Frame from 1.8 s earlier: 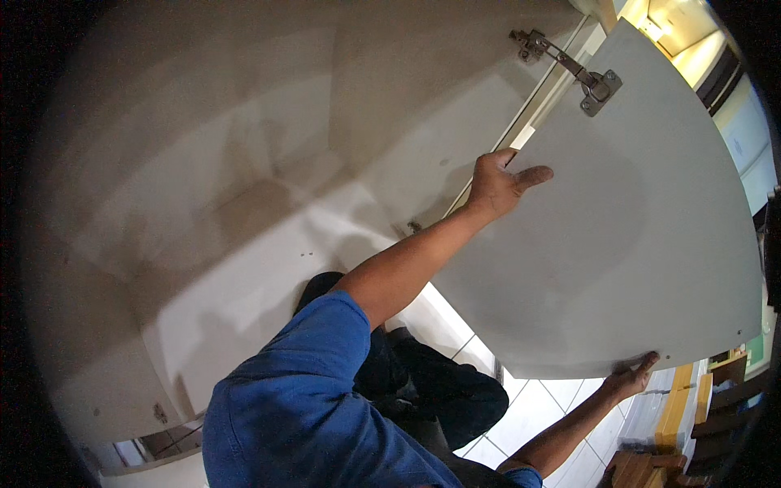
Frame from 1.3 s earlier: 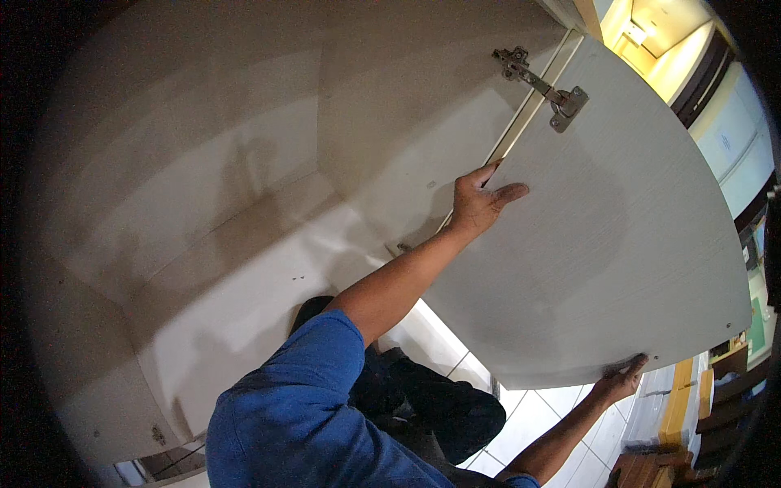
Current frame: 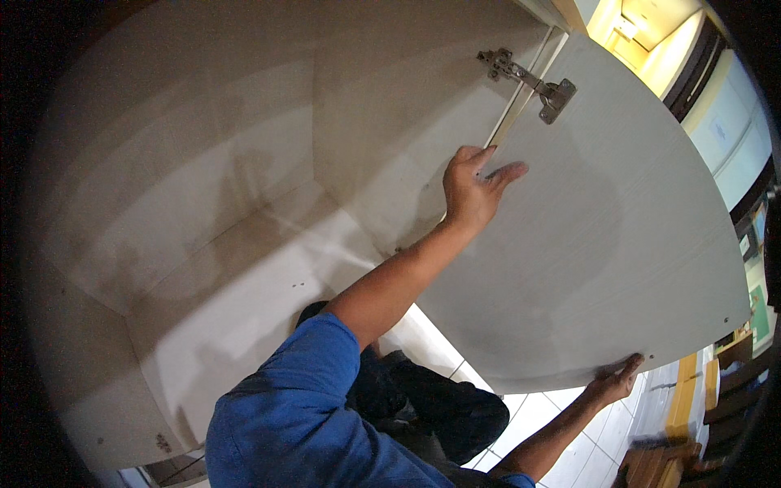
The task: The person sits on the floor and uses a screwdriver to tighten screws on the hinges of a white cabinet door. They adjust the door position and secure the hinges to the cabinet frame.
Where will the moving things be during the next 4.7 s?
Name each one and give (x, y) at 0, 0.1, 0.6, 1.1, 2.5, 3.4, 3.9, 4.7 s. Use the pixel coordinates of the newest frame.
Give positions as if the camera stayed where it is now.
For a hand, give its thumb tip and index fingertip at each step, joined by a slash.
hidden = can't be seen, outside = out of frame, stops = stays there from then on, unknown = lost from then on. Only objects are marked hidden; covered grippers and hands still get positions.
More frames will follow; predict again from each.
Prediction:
left hand: (522, 172)/(495, 154) (528, 161)/(500, 141) (520, 167)/(493, 144) (518, 169)/(491, 146) (502, 71)/(512, 82) (515, 82)/(511, 77) (515, 81)/(508, 73) (503, 78)/(515, 58)
right hand: (645, 354)/(630, 355) (647, 346)/(631, 349) (643, 357)/(625, 361) (642, 359)/(624, 364) (642, 373)/(628, 371) (636, 376)/(623, 371) (632, 375)/(619, 373) (639, 377)/(621, 379)

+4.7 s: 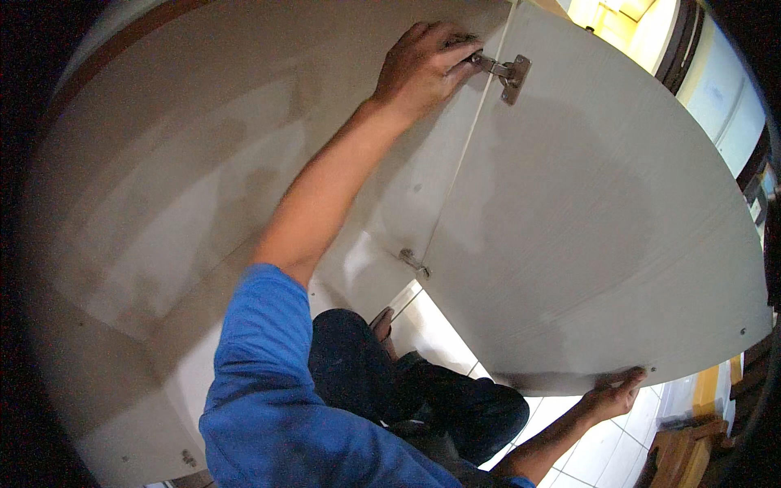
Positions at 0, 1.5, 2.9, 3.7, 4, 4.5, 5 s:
white cabinet door with metal hinges: (589, 217) (594, 218) (597, 250) (598, 252) (592, 255) (589, 258) (588, 262)
left hand: (468, 66)/(476, 43) (475, 69)/(483, 50) (427, 271)/(431, 272) (426, 271)/(429, 270) (422, 272)/(427, 275) stops
right hand: (648, 371)/(630, 372) (654, 369)/(633, 373) (678, 378)/(673, 370) (674, 382)/(669, 374) (673, 384)/(667, 377) (661, 382)/(681, 381) (672, 388)/(673, 381)

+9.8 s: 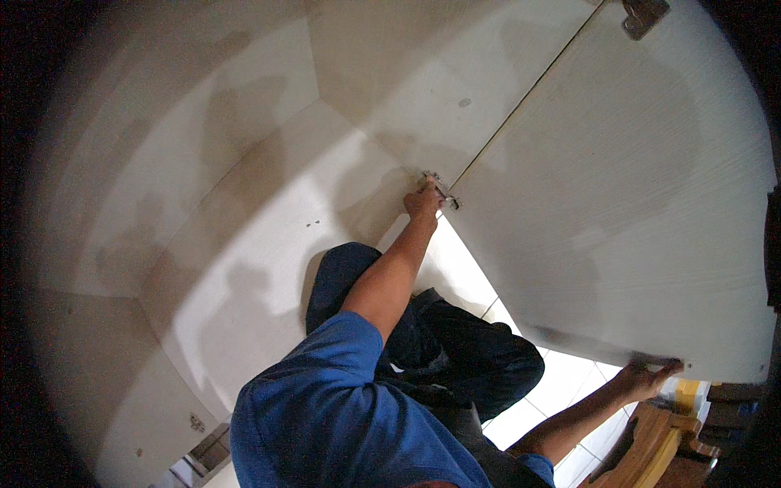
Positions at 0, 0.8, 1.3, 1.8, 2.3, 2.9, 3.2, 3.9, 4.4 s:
white cabinet door with metal hinges: (622, 201) (638, 240) (636, 215) (630, 210) (640, 193) (634, 194) (631, 195) (638, 176) (646, 165)
left hand: (429, 176)/(434, 187) (424, 181)/(429, 193) (423, 184)/(428, 192) (418, 179)/(426, 190) (426, 179)/(429, 187) (427, 174)/(430, 181) (425, 175)/(429, 185) (430, 174)/(433, 183) (439, 162)/(442, 170)
right hand: (680, 364)/(679, 356) (655, 407)/(664, 381) (666, 375)/(658, 361) (668, 389)/(663, 369) (674, 380)/(652, 376) (675, 358)/(664, 346) (673, 369)/(665, 354) (680, 346)/(669, 336) (688, 330)/(670, 333)

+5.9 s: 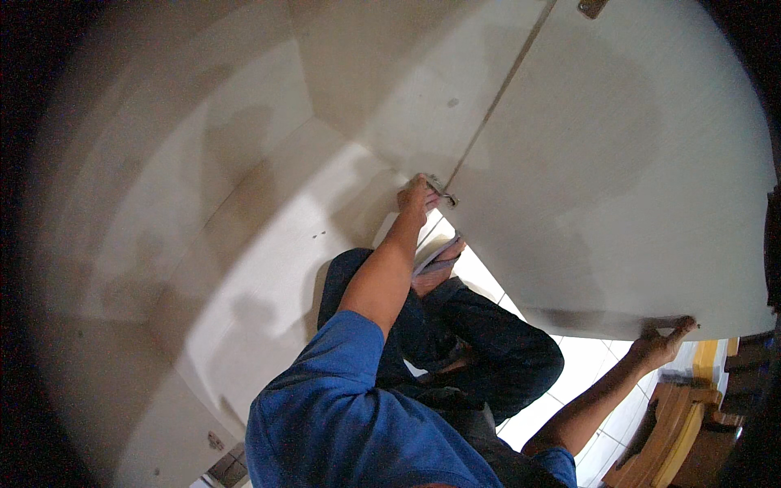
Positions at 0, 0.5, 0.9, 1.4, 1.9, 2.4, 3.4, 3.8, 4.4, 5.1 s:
white cabinet door with metal hinges: (616, 171) (616, 168) (622, 178) (626, 171) (624, 163) (621, 155) (627, 156) (637, 151) stops
left hand: (423, 175)/(428, 181) (424, 173)/(430, 181) (429, 173)/(433, 180) (428, 176)/(433, 185) (428, 177)/(433, 184) (426, 177)/(429, 180) (453, 34)/(439, 25) outside outside outside
right hand: (677, 321)/(692, 316) (692, 318)/(695, 313) (695, 317)/(686, 304) (694, 321)/(688, 309) (693, 318)/(685, 308) (698, 317)/(690, 308) (698, 326)/(677, 324) (691, 322)/(674, 316) (688, 322)/(674, 310) (691, 319)/(672, 309)

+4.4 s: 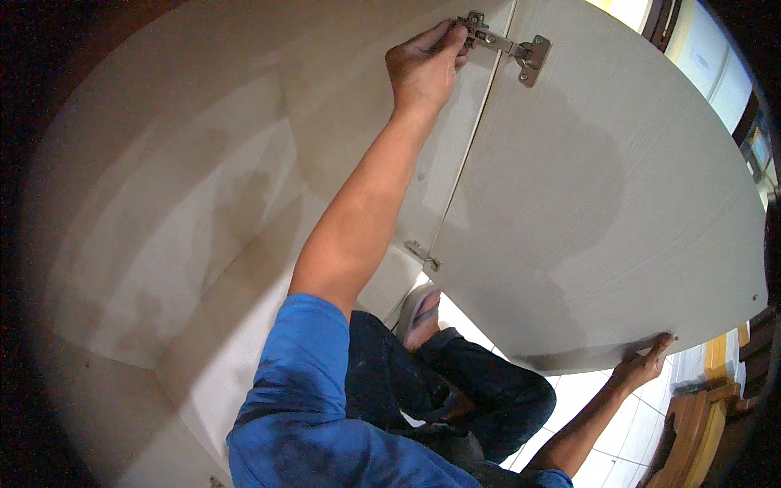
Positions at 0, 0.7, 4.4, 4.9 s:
white cabinet door with metal hinges: (588, 203) (586, 200) hidden (529, 246)
screwdriver: hidden hidden (320, 325) (303, 334)
right hand: (668, 339)/(655, 331) (670, 335)/(652, 331) (334, 327)/(324, 320) (315, 327)/(313, 326)

